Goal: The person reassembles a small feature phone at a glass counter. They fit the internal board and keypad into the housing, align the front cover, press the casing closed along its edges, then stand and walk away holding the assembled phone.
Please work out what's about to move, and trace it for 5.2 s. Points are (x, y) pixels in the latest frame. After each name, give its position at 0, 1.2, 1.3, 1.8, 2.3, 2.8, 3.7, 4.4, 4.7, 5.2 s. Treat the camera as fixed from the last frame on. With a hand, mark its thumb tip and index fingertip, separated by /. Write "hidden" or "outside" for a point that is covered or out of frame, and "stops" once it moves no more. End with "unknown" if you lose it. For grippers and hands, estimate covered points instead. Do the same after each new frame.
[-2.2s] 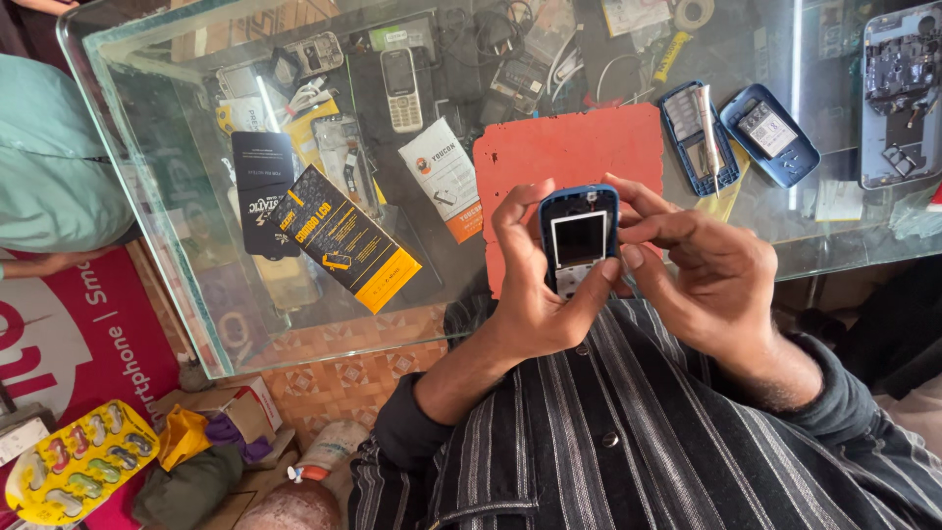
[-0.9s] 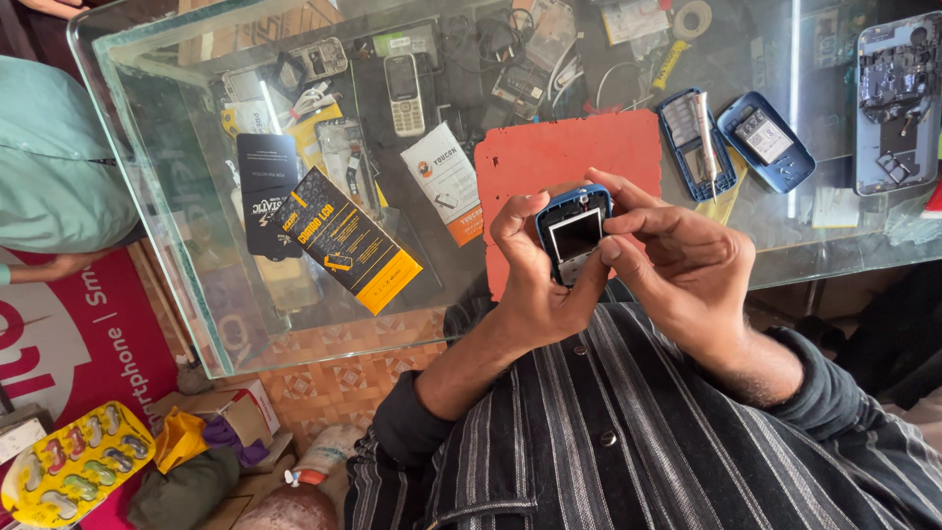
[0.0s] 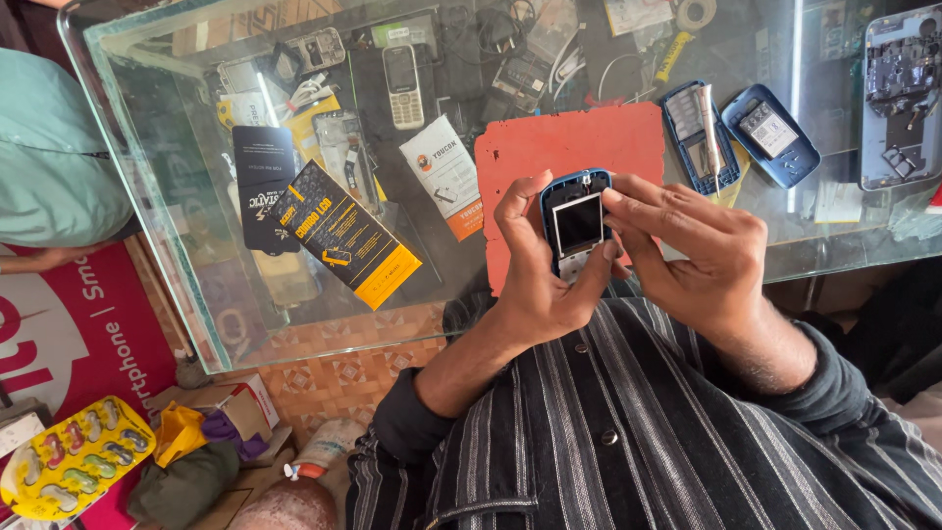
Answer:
blue feature phone body with screen and board: (580, 230) (574, 240) (574, 240) (572, 239) (567, 237) (567, 235) (544, 206) (563, 220) (574, 217) (598, 217)
left hand: (610, 250)/(546, 175) (601, 257)/(548, 173) (604, 254)/(549, 172) (600, 254)/(549, 170) (594, 250)/(546, 170) (590, 250)/(549, 166) (549, 228)/(515, 129) (574, 244)/(570, 185) (581, 236)/(582, 184) (597, 237)/(602, 180)
right hand: (624, 213)/(615, 187) (613, 236)/(619, 220) (614, 242)/(617, 225) (609, 259)/(620, 233) (613, 263)/(624, 240) (635, 234)/(624, 225) (687, 212)/(695, 185) (585, 252)/(593, 262) (601, 234)/(649, 164) (595, 204)/(635, 120)

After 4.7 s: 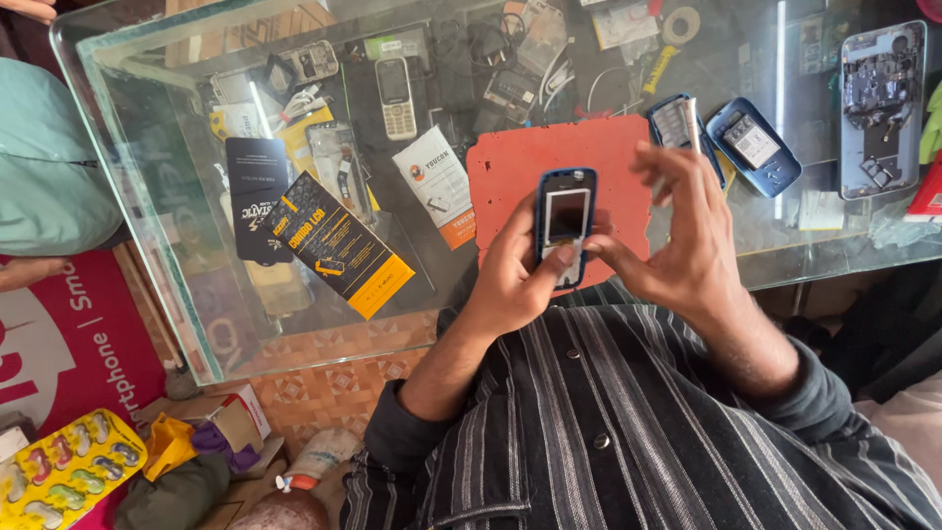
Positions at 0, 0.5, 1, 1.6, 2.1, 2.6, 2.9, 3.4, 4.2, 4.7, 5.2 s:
blue feature phone body with screen and board: (564, 227) (589, 227) (618, 217) (603, 194) (603, 182) (600, 190) (587, 194) (580, 188) (557, 149) (555, 164) (559, 206)
blue phone front cover with keypad: (677, 130) (677, 130) (677, 130) (677, 130) (677, 130) (677, 130) (733, 82) (716, 81) (706, 30) (626, 151) (625, 181)
thin white glue tube: (695, 132) (695, 132) (695, 132) (739, 111) (749, 105) (731, 105) (717, 109) stops
left hand: (571, 246)/(572, 192) (588, 247)/(593, 189) (616, 235)/(636, 187) (606, 208)/(614, 165) (607, 194)/(615, 153) (602, 201)/(611, 159) (591, 205)/(598, 162) (584, 199)/(590, 156) (538, 148)/(563, 110) (509, 165)/(551, 121) (543, 214)/(557, 172)
right hand: (592, 245)/(641, 172) (585, 213)/(626, 127) (710, 119)/(767, 66) (757, 116)/(769, 126) (763, 128)/(766, 126) (735, 138)/(739, 140) (719, 134)/(732, 139) (730, 100)/(737, 104) (726, 94)/(737, 93) (660, 154)/(643, 146) (636, 167)/(632, 153)

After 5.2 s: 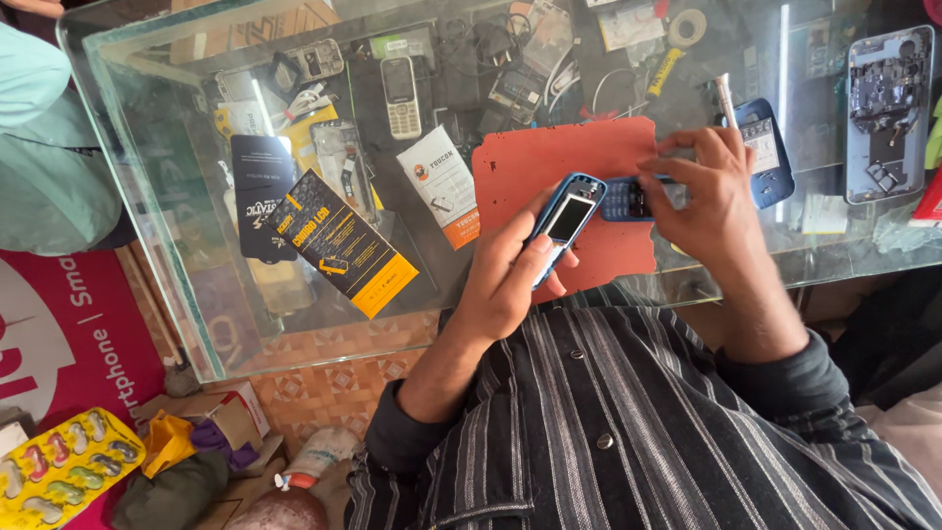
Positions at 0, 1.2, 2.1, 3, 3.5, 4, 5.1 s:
blue feature phone body with screen and board: (564, 227) (594, 250) (534, 200) (552, 228) (552, 231) (553, 237) (614, 260)
blue phone front cover with keypad: (642, 200) (639, 194) (646, 194) (554, 227) (554, 229) (557, 233) (613, 253)
left hand: (545, 237)/(562, 187) (595, 267)/(583, 248) (499, 186)/(541, 170) (508, 212)/(562, 186) (509, 217)/(563, 189) (540, 227)/(560, 199) (601, 277)/(607, 233)
right hand: (652, 181)/(647, 165) (604, 260)/(594, 246) (656, 225)/(662, 167) (556, 291)/(576, 185) (560, 295)/(569, 191) (559, 289)/(573, 195) (626, 259)/(630, 230)

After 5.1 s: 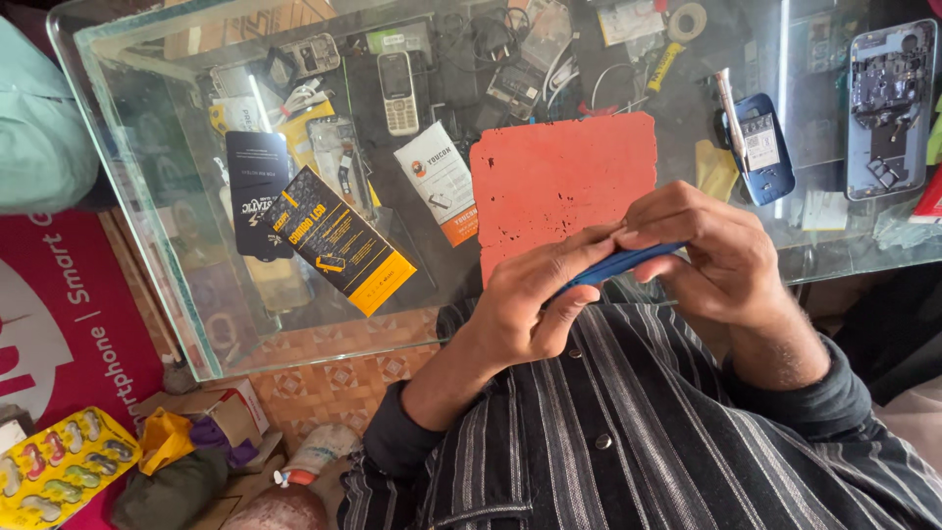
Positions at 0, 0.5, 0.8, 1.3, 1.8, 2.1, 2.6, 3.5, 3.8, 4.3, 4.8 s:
blue feature phone body with screen and board: (615, 271) (626, 289) (617, 294) (612, 289) (588, 293) (611, 296) (594, 304) (607, 316) (600, 308) (608, 294) (596, 294)
blue phone front cover with keypad: (614, 262) (624, 282) (616, 287) (610, 281) (588, 289) (609, 289) (594, 300) (607, 311) (600, 304) (609, 289) (596, 288)
left hand: (600, 290)/(607, 239) (621, 301)/(620, 262) (614, 327)/(605, 266) (612, 313)/(604, 269) (593, 284)/(601, 279) (612, 317)/(608, 247) (575, 303)/(607, 272) (609, 320)/(604, 299) (594, 300)/(603, 295) (616, 311)/(604, 301) (607, 306)/(599, 305)
right hand: (630, 269)/(634, 236) (620, 295)/(632, 257) (627, 278)/(649, 255) (635, 281)/(639, 251) (596, 279)/(624, 279) (634, 283)/(636, 255) (608, 292)/(619, 279) (615, 313)/(642, 301) (623, 292)/(648, 309) (624, 311)/(649, 290) (618, 298)/(651, 308)

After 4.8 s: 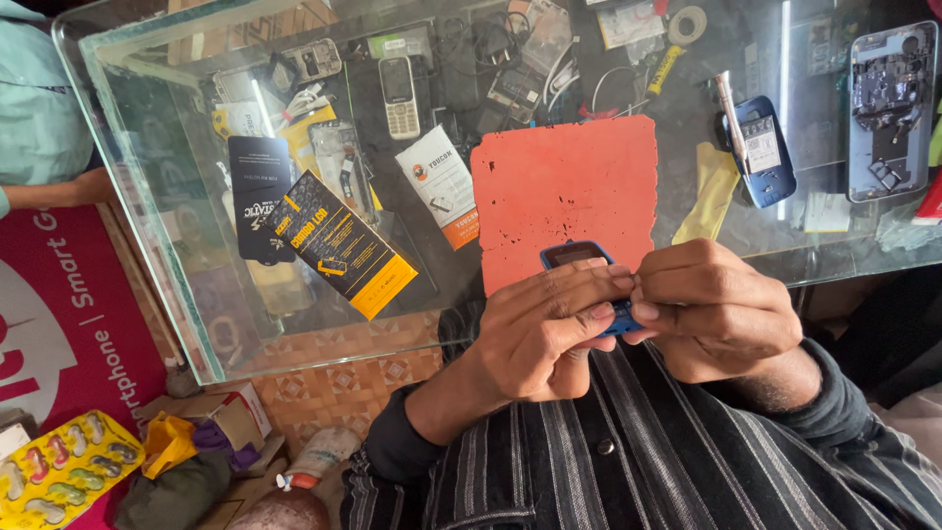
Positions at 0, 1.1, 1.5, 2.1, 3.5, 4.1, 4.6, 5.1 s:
blue feature phone body with screen and board: (598, 297) (603, 325) (593, 327) (605, 337) (577, 248) (576, 246) (607, 221) (607, 210)
blue phone front cover with keypad: (598, 291) (600, 318) (593, 321) (605, 331) (582, 239) (584, 243) (613, 219) (613, 208)
left hand: (610, 311)/(601, 310) (565, 330)/(615, 270) (607, 362)/(600, 284) (624, 374)/(609, 292) (603, 269)/(556, 178) (596, 282)/(569, 185) (620, 259)/(616, 197) (623, 251)/(617, 196)
right hand: (622, 302)/(659, 312) (633, 328)/(640, 298) (623, 314)/(655, 315) (638, 327)/(667, 321) (622, 295)/(622, 267) (639, 297)/(640, 251) (628, 247)/(625, 185) (634, 222)/(631, 182)

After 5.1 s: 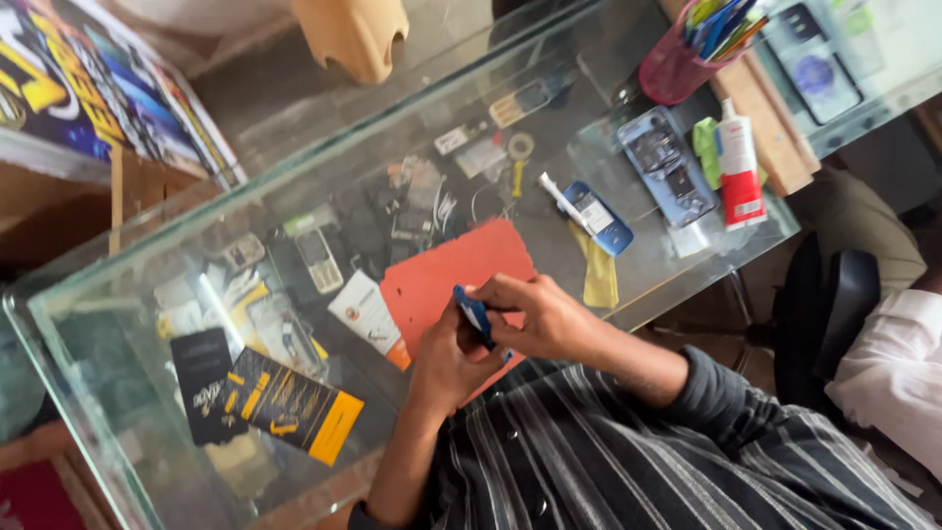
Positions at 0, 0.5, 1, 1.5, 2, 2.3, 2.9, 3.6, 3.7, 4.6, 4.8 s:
blue feature phone body with screen and board: (473, 317) (485, 298) (467, 302) (496, 312) (516, 313) (517, 320) (451, 312) (437, 293) (426, 297) (394, 299) (400, 309)
blue phone front cover with keypad: (477, 314) (489, 294) (470, 297) (499, 308) (518, 311) (520, 318) (454, 306) (438, 286) (426, 290) (392, 281) (395, 292)
left hand: (508, 346)/(485, 299) (515, 322)/(478, 268) (482, 318)/(455, 277) (491, 324)/(479, 280) (509, 320)/(504, 273) (506, 321)/(506, 281) (448, 304)/(437, 271) (456, 316)/(411, 275) (454, 307)/(406, 268) (389, 295)/(357, 265) (396, 305)/(374, 283)
right hand: (491, 321)/(471, 290) (505, 290)/(494, 275) (498, 310)/(477, 291) (517, 318)/(490, 294) (539, 315)/(510, 291) (538, 321)/(515, 301) (489, 335)/(463, 312) (463, 292)/(447, 279) (454, 304)/(438, 286) (437, 286)/(414, 271) (442, 294)/(415, 278)

